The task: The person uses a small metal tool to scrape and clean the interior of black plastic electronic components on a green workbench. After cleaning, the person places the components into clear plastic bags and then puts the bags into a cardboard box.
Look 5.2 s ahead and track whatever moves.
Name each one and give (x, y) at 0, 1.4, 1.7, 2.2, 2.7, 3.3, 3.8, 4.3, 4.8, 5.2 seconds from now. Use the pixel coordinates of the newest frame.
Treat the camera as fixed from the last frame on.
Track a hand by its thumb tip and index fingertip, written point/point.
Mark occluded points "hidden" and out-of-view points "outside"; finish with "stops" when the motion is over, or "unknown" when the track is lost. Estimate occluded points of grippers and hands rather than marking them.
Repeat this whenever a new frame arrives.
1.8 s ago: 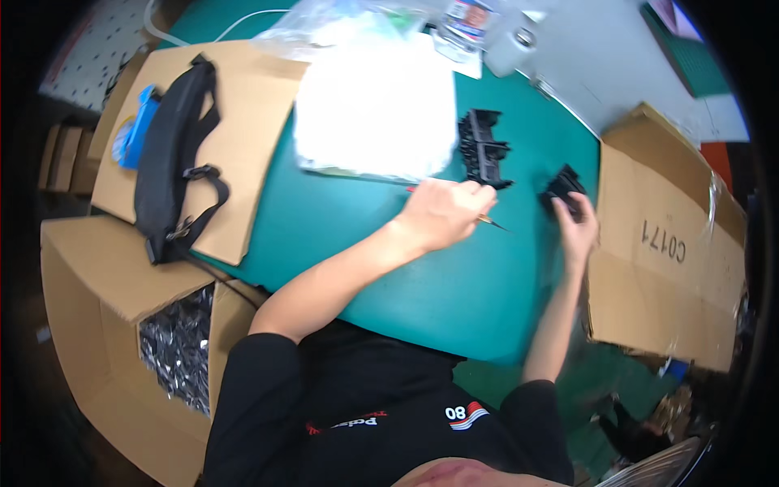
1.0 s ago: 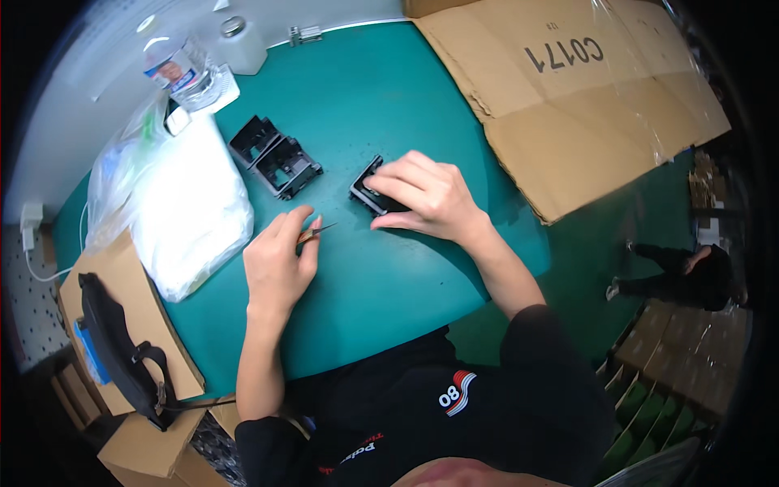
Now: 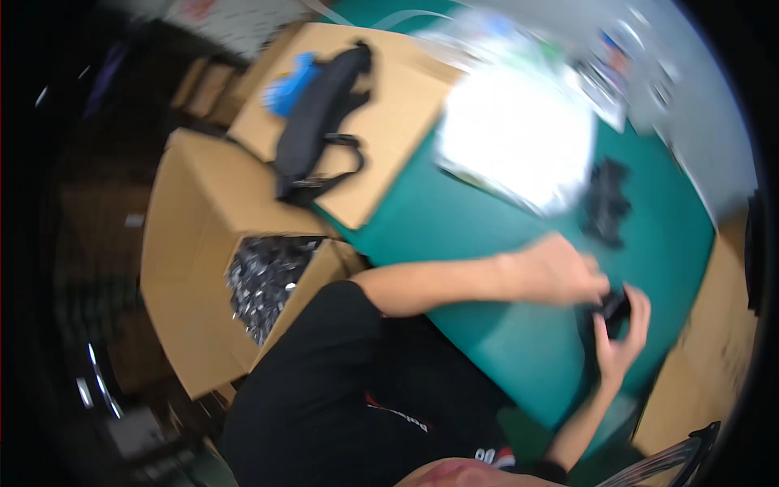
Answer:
black plastic housing: (612, 310) (610, 312) (610, 313) (610, 313) (609, 313) (609, 312) (609, 314) (598, 334) (595, 334) (606, 331)
red-handled scraping knife: hidden (578, 301) (589, 292) (583, 302) (597, 281) (601, 274) (598, 274) (597, 303) (594, 309) (588, 302)
left hand: (589, 302)/(583, 286) (573, 305)/(574, 292) (583, 295)/(582, 284) (577, 304)/(577, 294) (595, 286)/(590, 275) (598, 278)/(590, 268) (594, 276)/(590, 270) (595, 304)/(594, 302) (590, 310)/(592, 304) (579, 297)/(585, 294)
right hand: (597, 315)/(626, 287) (580, 315)/(618, 290) (581, 315)/(617, 290) (582, 313)/(619, 289) (580, 314)/(619, 295) (580, 313)/(620, 294) (582, 315)/(620, 292) (597, 352)/(612, 302) (602, 355)/(608, 299) (580, 349)/(624, 313)

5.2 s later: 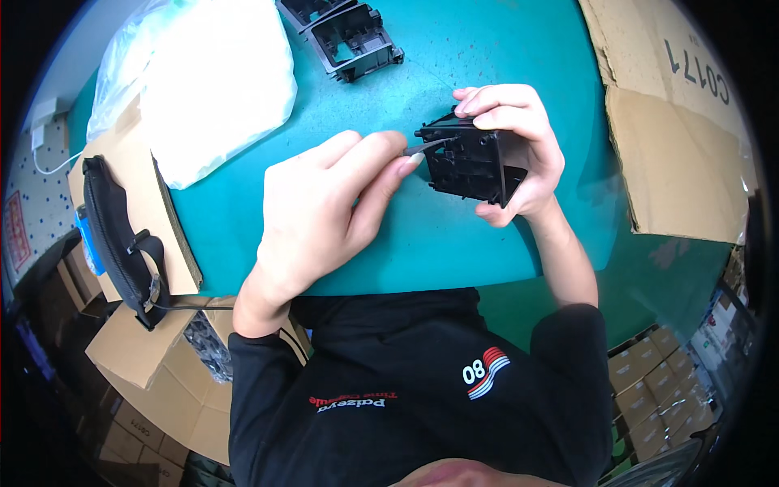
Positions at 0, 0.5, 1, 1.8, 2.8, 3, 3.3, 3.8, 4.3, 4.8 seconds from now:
black plastic housing: (472, 159) (468, 159) (467, 160) (476, 150) (468, 140) (469, 142) (468, 146) (499, 120) (463, 152) (510, 166)
red-handled scraping knife: (411, 151) (424, 160) (428, 165) (406, 147) (429, 161) (430, 163) (431, 163) (422, 163) (381, 184) (380, 170)
left hand: (393, 158)/(396, 148) (401, 168)/(402, 163) (408, 170)/(409, 168) (409, 159)/(418, 133) (416, 164)/(416, 137) (417, 166)/(417, 139) (431, 173)/(423, 145) (424, 176)/(415, 145) (438, 191)/(436, 110) (403, 150)/(405, 111)
right hand: (459, 207)/(475, 118) (447, 195)/(469, 121) (444, 200)/(463, 127) (449, 181)/(482, 103) (518, 89)/(448, 104) (514, 90)/(440, 104) (513, 94)/(433, 98) (521, 140)/(487, 59) (447, 171)/(498, 74) (499, 211)/(570, 118)

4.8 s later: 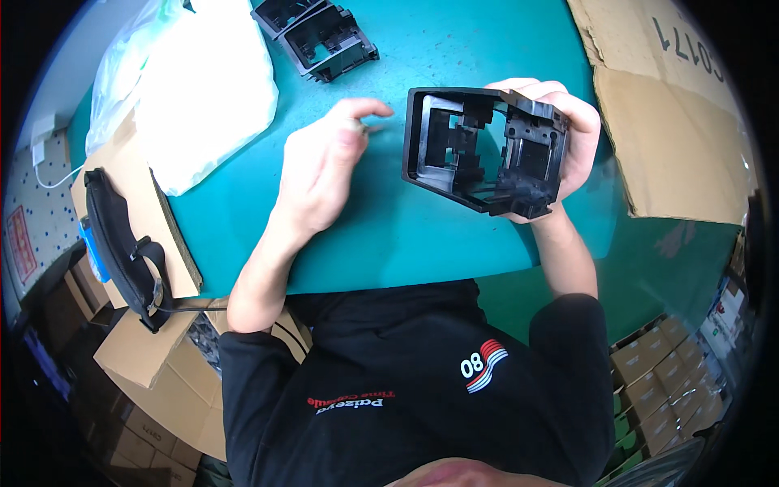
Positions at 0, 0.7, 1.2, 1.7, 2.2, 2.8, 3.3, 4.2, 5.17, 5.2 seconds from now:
black plastic housing: (484, 151) (475, 164) (447, 184) (458, 186) (451, 186) (462, 184) (391, 106) (360, 79) stops
red-handled scraping knife: (356, 165) (354, 146) (353, 135) (381, 215) (384, 213) (380, 215) (326, 144) (321, 185) stops
clear plastic bag: hidden hidden hidden hidden hidden hidden hidden hidden (303, 112) (321, 125)
left hand: (381, 145)/(381, 106) (371, 147)/(369, 121) (422, 172)/(409, 114) (395, 226)/(435, 182) (386, 213)/(418, 170) (399, 204)/(421, 171) (372, 149)/(350, 77) (259, 97)/(245, 85) (306, 129)/(296, 102) (333, 146)/(324, 115)
right hand: (477, 199)/(544, 97) (441, 185)/(500, 106) (423, 194)/(449, 119) (438, 218)/(455, 108) (433, 213)/(439, 118) (439, 207)/(465, 117) (429, 139)/(456, 51) (473, 70)/(472, 48) (391, 163)/(413, 57) (374, 199)/(398, 58)

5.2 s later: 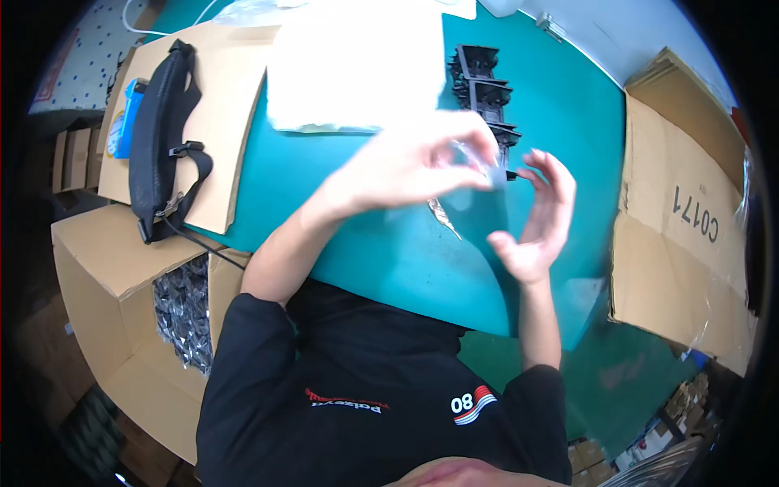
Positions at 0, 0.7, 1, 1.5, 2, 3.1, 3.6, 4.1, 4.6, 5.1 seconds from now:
black plastic housing: (499, 149) (499, 149) (499, 149) (499, 149) (499, 149) (527, 217) (510, 209) (501, 192) (505, 165) (517, 170)
clear plastic bag: (477, 164) (502, 161) (509, 209) (519, 216) (532, 205) (546, 173) (546, 178) (529, 153) (529, 165) (523, 164)
left hand: (476, 183)/(484, 160) (485, 154)/(451, 159) (508, 224)/(476, 202) (489, 198)/(487, 192) (499, 206)/(510, 160) (501, 236)/(535, 180) (475, 218)/(511, 186) (475, 206)/(498, 179) (482, 199)/(492, 158) (518, 201)/(510, 154)
right hand: (481, 234)/(540, 156) (567, 186)/(583, 192) (477, 223)/(487, 215) (497, 207)/(515, 195) (543, 209)/(570, 169) (552, 171)/(538, 156) (542, 185)/(527, 153) (534, 192)/(548, 166) (491, 209)/(501, 215) (506, 203)/(530, 180)

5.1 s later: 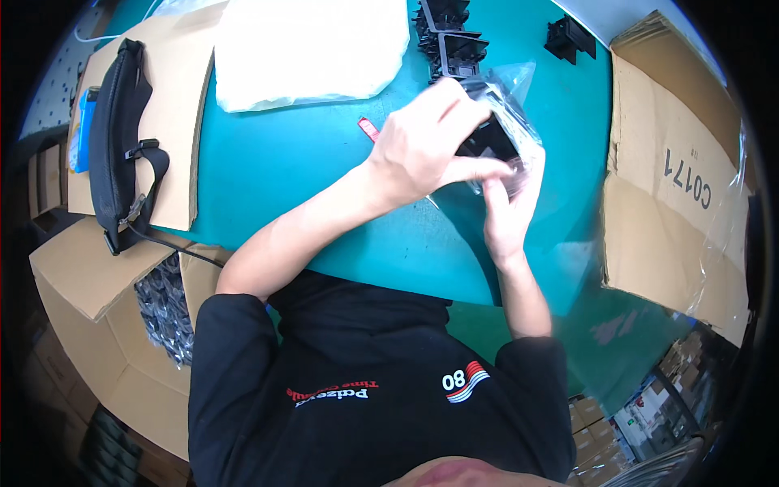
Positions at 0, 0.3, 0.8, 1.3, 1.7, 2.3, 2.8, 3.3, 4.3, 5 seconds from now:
black plastic housing: (497, 130) (511, 126) (532, 144) (591, 142) stops
clear plastic bag: (504, 124) (518, 130) (537, 139) (600, 143) stops
clear plastic bag: hidden hidden hidden hidden hidden (432, 200) (496, 144) (473, 138) (482, 177) (483, 141)
left hand: (499, 165)/(487, 114) (493, 181)/(515, 166) (471, 109)/(470, 108) (364, 45)/(344, 23) (355, 39)/(340, 26) (484, 155)/(491, 140) (449, 92)/(452, 87) (492, 173)/(470, 164) (465, 174)/(471, 142) (484, 165)/(494, 102)
right hand: (486, 167)/(511, 141) (532, 134)/(543, 137) (578, 149)/(571, 112) (619, 160)/(641, 156) (584, 164)/(604, 152) (454, 186)/(477, 136) (561, 135)/(538, 140) (459, 181)/(472, 166) (495, 148)/(521, 133) (511, 149)/(536, 102)

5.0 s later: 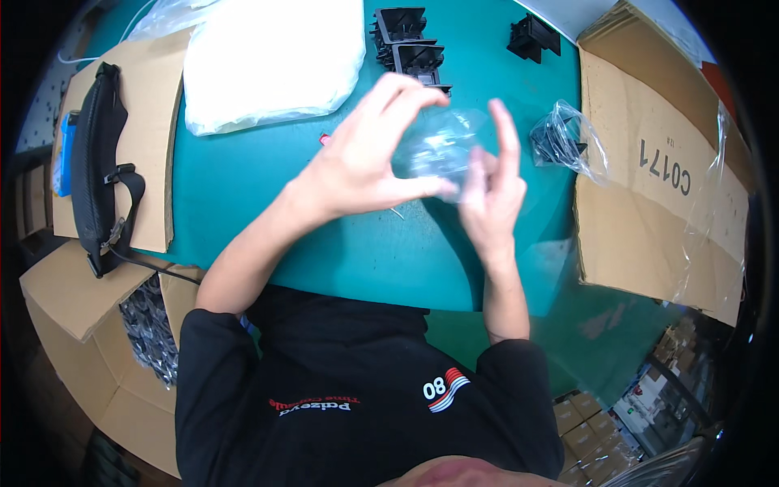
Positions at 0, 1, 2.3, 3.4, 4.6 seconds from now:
black plastic housing: (419, 66) (477, 179) (441, 111) (468, 128) (533, 154)
clear plastic bag: (443, 149) (483, 133) (466, 101) (472, 126) (539, 153)
left hand: (444, 172)/(449, 108) (429, 190)/(469, 150) (436, 155)/(413, 94) (439, 187)/(472, 172) (296, 80)/(293, 58)
right hand: (474, 154)/(496, 105) (504, 134)/(462, 128) (450, 155)/(462, 162) (486, 128)/(498, 130) (473, 192)/(491, 175)

